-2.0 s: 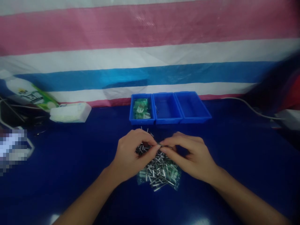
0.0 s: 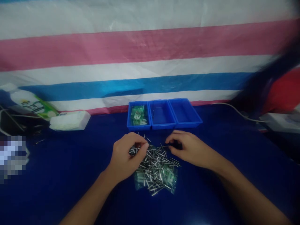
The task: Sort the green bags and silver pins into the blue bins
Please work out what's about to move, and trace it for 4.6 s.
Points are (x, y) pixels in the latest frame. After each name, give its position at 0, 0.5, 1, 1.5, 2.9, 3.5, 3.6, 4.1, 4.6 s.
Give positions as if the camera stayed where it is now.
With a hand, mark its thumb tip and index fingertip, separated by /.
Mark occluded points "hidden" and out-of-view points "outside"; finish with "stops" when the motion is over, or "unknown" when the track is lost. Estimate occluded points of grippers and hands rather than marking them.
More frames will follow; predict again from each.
silver pin: hidden hidden (161, 151) (163, 139) hidden hidden hidden hidden hidden
silver pin: hidden hidden hidden hidden hidden hidden hidden (163, 138) (154, 145)
left hand: (145, 144)/(147, 145) (143, 144)/(147, 144) (143, 145)/(146, 144) (145, 145)/(148, 143) (142, 149)/(146, 143) (142, 147)/(146, 143) (141, 146)/(145, 142) (143, 147)/(146, 144) (147, 148)/(149, 149)
right hand: (172, 146)/(166, 144) (168, 151)/(163, 152) (165, 149)/(164, 153) (171, 135)/(170, 137) (168, 134)/(167, 131) (169, 141)/(156, 140) (171, 142)/(157, 138) (169, 136)/(163, 139) (161, 142)/(159, 138)

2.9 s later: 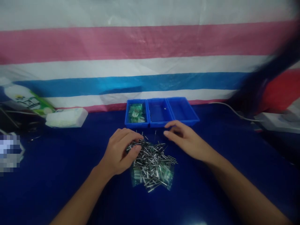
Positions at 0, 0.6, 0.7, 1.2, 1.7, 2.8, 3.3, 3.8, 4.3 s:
silver pin: hidden hidden hidden (160, 135) (151, 141) (167, 135) hidden hidden hidden
left hand: (139, 145)/(143, 140) (139, 144)/(143, 140) (138, 143)/(142, 139) (140, 144)/(143, 140) (144, 145)/(146, 145) (140, 141)/(143, 135) (135, 139)/(139, 140) (137, 141)/(143, 142) (144, 147)/(150, 146)
right hand: (165, 131)/(164, 128) (166, 139)/(153, 137) (168, 140)/(154, 135) (166, 133)/(161, 136) (158, 138)/(156, 135) (171, 123)/(176, 136) (168, 146)/(162, 145) (167, 146)/(157, 142) (165, 150)/(160, 148)

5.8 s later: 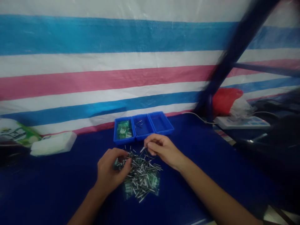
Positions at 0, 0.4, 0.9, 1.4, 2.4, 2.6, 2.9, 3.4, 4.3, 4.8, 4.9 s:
silver pin: (143, 149) (158, 136) hidden hidden hidden hidden hidden hidden hidden hidden hidden
left hand: (127, 157)/(127, 157) (126, 157)/(128, 157) (125, 155)/(127, 156) (129, 158)/(132, 158) (131, 159)/(134, 159) (131, 159)/(133, 160) (129, 160)/(131, 162) (127, 157)/(128, 158) (128, 156)/(131, 154) stops
right hand: (146, 145)/(146, 144) (159, 127)/(163, 134) (153, 160)/(146, 156) (152, 155)/(143, 154) (140, 152)/(137, 149) (140, 151)/(137, 148) (139, 152)/(136, 151) (139, 151)/(138, 148) (152, 135)/(150, 132) (155, 153)/(153, 156) (155, 152)/(154, 155)

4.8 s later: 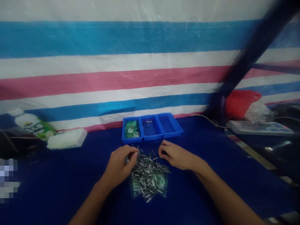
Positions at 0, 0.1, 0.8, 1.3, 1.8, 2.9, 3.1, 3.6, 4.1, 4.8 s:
silver pin: hidden hidden hidden (154, 152) (144, 157) (155, 145) (169, 135) hidden hidden hidden
left hand: (136, 153)/(139, 152) (136, 154)/(140, 153) (139, 156)/(142, 155) (140, 157)/(143, 155) (139, 160)/(141, 162) (137, 157)/(139, 149) (136, 156)/(139, 151) (135, 155)/(139, 155) (135, 155)/(138, 155) (144, 162)/(147, 159)
right hand: (163, 154)/(161, 157) (163, 152)/(162, 156) (160, 158)/(156, 157) (157, 150)/(156, 153) (147, 154)/(146, 155) (158, 138)/(159, 145) (169, 129)/(172, 138) (157, 146)/(156, 144) (154, 152)/(148, 151) (149, 161)/(146, 157)

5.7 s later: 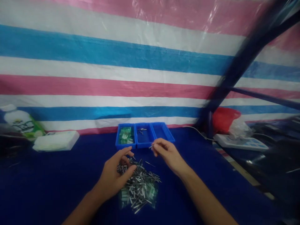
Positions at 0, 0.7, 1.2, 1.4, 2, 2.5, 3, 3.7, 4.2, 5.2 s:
silver pin: (150, 164) (150, 164) (152, 166) (149, 161) (139, 165) (138, 165) (136, 163) (137, 163) (137, 158) hidden
left hand: (132, 165)/(132, 148) (130, 163)/(133, 148) (131, 164)/(136, 159) (133, 165)/(137, 161) (132, 167)/(134, 169) (131, 168)/(133, 172) (128, 166)/(130, 166) (129, 167)/(131, 169) (130, 166)/(132, 168) (124, 153)/(125, 158)
right hand: (153, 146)/(152, 148) (154, 152)/(155, 151) (158, 169)/(156, 169) (156, 166)/(153, 165) (142, 164)/(142, 164) (142, 163)/(143, 162) (142, 161)/(143, 160) (141, 161)/(142, 160) (144, 154)/(143, 157) (148, 161)/(145, 164)

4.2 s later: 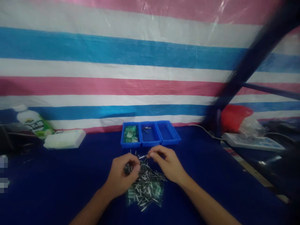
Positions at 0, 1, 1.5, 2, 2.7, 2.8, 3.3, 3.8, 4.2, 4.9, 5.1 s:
silver pin: hidden (149, 163) (142, 163) (141, 164) (141, 164) (142, 164) (155, 150) hidden hidden hidden hidden
left hand: (136, 165)/(138, 166) (130, 152)/(131, 157) (137, 166)/(139, 167) (136, 166)/(137, 167) (137, 168)/(138, 169) (137, 168)/(137, 169) (136, 159)/(137, 161) (128, 156)/(131, 155) (129, 159)/(134, 158) (135, 158)/(137, 154) (138, 159)/(137, 149)
right hand: (150, 153)/(149, 156) (153, 160)/(151, 163) (145, 161)/(144, 165) (145, 160)/(144, 164) (146, 163)/(144, 164) (146, 163)/(144, 163) (157, 143)/(159, 150) (150, 163)/(143, 162) (147, 163)/(146, 165) (153, 149)/(152, 152) (153, 150)/(151, 153)

